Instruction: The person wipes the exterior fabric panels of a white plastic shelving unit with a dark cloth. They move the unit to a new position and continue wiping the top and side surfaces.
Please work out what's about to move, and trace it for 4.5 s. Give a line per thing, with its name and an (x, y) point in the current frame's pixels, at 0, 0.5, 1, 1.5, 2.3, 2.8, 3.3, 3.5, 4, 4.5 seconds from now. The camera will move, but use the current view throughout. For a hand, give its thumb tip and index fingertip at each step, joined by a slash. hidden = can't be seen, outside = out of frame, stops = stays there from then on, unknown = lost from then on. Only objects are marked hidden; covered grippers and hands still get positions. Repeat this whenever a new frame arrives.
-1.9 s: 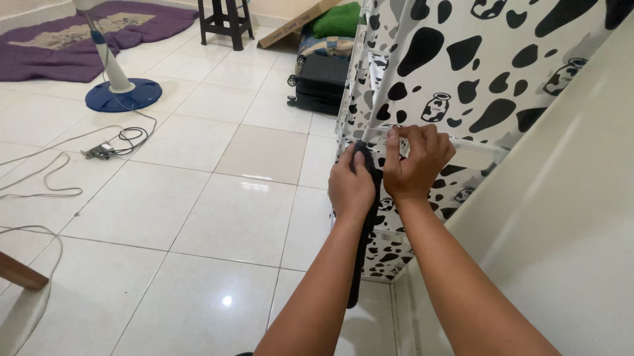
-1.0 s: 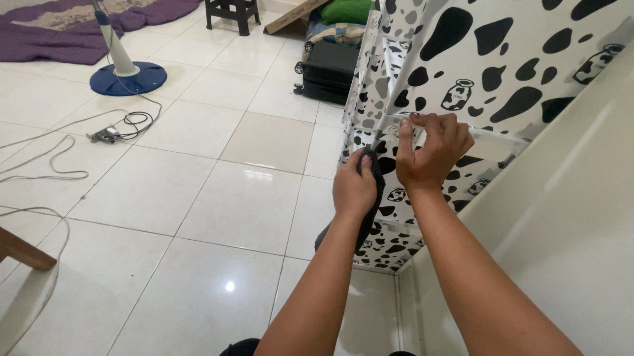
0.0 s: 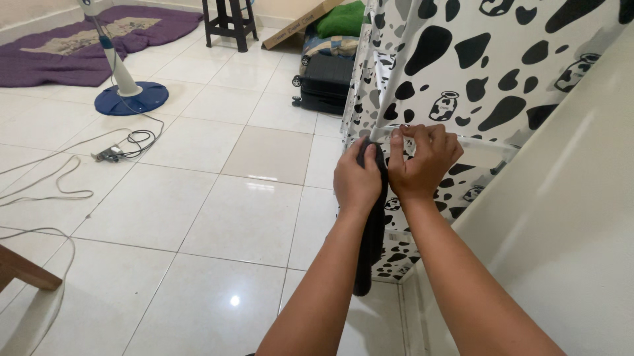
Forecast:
dark cloth: (375, 218) (373, 218) (364, 240) (328, 227) (338, 222) (329, 243) (363, 239) (320, 240) (324, 245) (345, 280)
left hand: (370, 145)/(364, 137) (370, 158)/(363, 149) (357, 190)/(350, 181) (368, 166)/(359, 153) (371, 155)/(358, 140) (362, 178)/(353, 168) (364, 165)/(357, 155) (359, 177)/(353, 168) (357, 191)/(351, 181) (335, 241)/(326, 231)

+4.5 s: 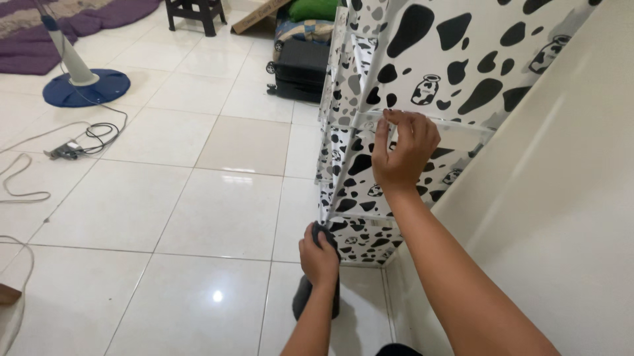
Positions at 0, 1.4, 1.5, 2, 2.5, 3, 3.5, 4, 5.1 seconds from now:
dark cloth: (335, 272) (343, 221) (341, 224) (333, 216) (333, 248) (344, 226) (354, 177) (362, 170) (354, 204)
left hand: (322, 234)/(312, 224) (351, 175)/(359, 164) (349, 179)/(359, 169) (352, 175)/(358, 166) (344, 203)/(350, 195) (352, 189)/(358, 178) (356, 175)/(345, 175) (344, 139)/(347, 148) (342, 134)/(341, 150)
right hand: (382, 121)/(386, 116) (361, 218)/(361, 209) (361, 218)/(361, 209) (360, 220)/(362, 209) (360, 224)/(363, 206) (343, 232)/(363, 204) (332, 207)/(369, 178) (356, 165)/(375, 156) (353, 211)/(361, 192)

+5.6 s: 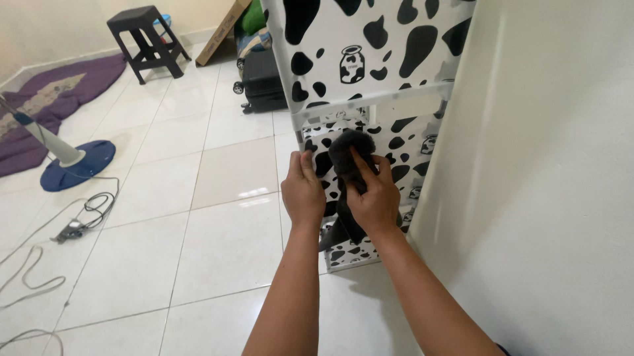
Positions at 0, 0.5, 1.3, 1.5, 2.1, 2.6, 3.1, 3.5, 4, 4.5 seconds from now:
dark cloth: (349, 178) (357, 199) (362, 201) (390, 189) (355, 190) (359, 173) (372, 173) (387, 174) (389, 187) (382, 225)
right hand: (351, 181)/(354, 154) (359, 185)/(370, 161) (368, 190)/(377, 157) (399, 172)/(421, 143) (361, 184)/(367, 151) (361, 164)/(372, 137) (373, 166)/(389, 132) (396, 147)/(433, 116) (399, 171)/(432, 154) (394, 200)/(421, 189)

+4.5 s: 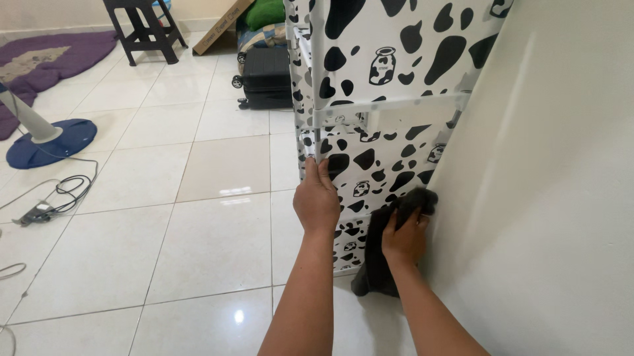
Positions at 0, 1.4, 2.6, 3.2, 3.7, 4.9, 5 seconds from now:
dark cloth: (380, 235) (352, 264) (342, 267) (357, 264) (365, 261) (368, 214) (359, 218)
left hand: (323, 162)/(323, 166) (320, 241)/(311, 229) (319, 234)/(306, 227) (319, 230)/(312, 224) (318, 232)/(308, 219) (326, 220)/(311, 209) (327, 214)/(313, 205)
right hand: (394, 211)/(420, 202) (348, 230)/(366, 219) (334, 234)/(345, 225) (347, 235)/(361, 220) (361, 232)/(371, 215) (382, 182)/(411, 165) (366, 189)/(392, 170)

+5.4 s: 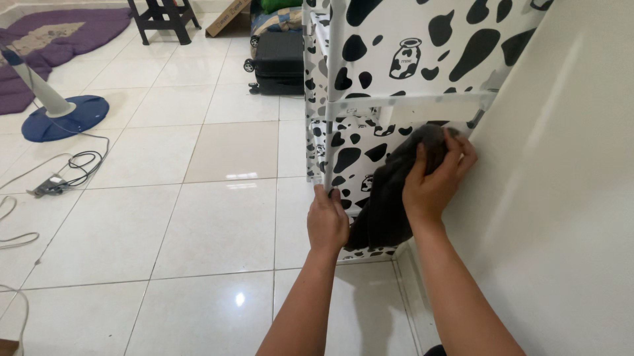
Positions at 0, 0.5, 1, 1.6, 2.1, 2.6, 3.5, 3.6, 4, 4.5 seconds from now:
dark cloth: (391, 188) (364, 175) (367, 167) (384, 165) (392, 192) (356, 264) (363, 251) (370, 256) (370, 246) (363, 248)
left hand: (336, 192)/(329, 192) (336, 191)/(329, 187) (337, 194)/(328, 185) (341, 193)/(332, 186) (341, 195)/(337, 189) (341, 195)/(337, 190) (336, 206)/(324, 191) (336, 223)/(320, 203) (335, 227)/(331, 225) (328, 240)/(328, 229)
right hand: (422, 146)/(447, 131) (374, 144)/(406, 117) (369, 159)/(399, 130) (380, 163)/(408, 136) (402, 188)/(428, 162) (372, 239)/(364, 216) (372, 230)/(378, 205) (372, 228)/(377, 204) (374, 232)/(376, 209) (364, 232)/(381, 214)

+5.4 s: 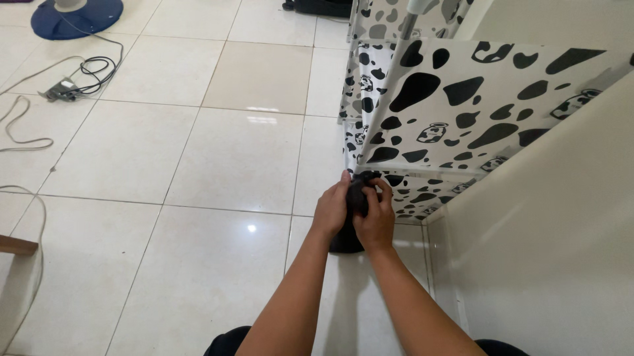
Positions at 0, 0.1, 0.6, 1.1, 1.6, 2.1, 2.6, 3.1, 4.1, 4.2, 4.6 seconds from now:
dark cloth: (354, 210) (353, 215) (352, 239) (349, 239) (351, 245) (352, 220) (357, 218) (362, 219) (405, 219) (404, 218) (396, 233)
right hand: (359, 204)/(364, 189) (358, 209)/(362, 194) (353, 213)/(358, 202) (353, 219)/(358, 209) (354, 221)/(357, 215) (355, 207)/(368, 198) (370, 207)/(387, 196) (383, 203)/(402, 193) (449, 196)/(468, 196) (448, 198)/(465, 198) (425, 213)/(443, 214)

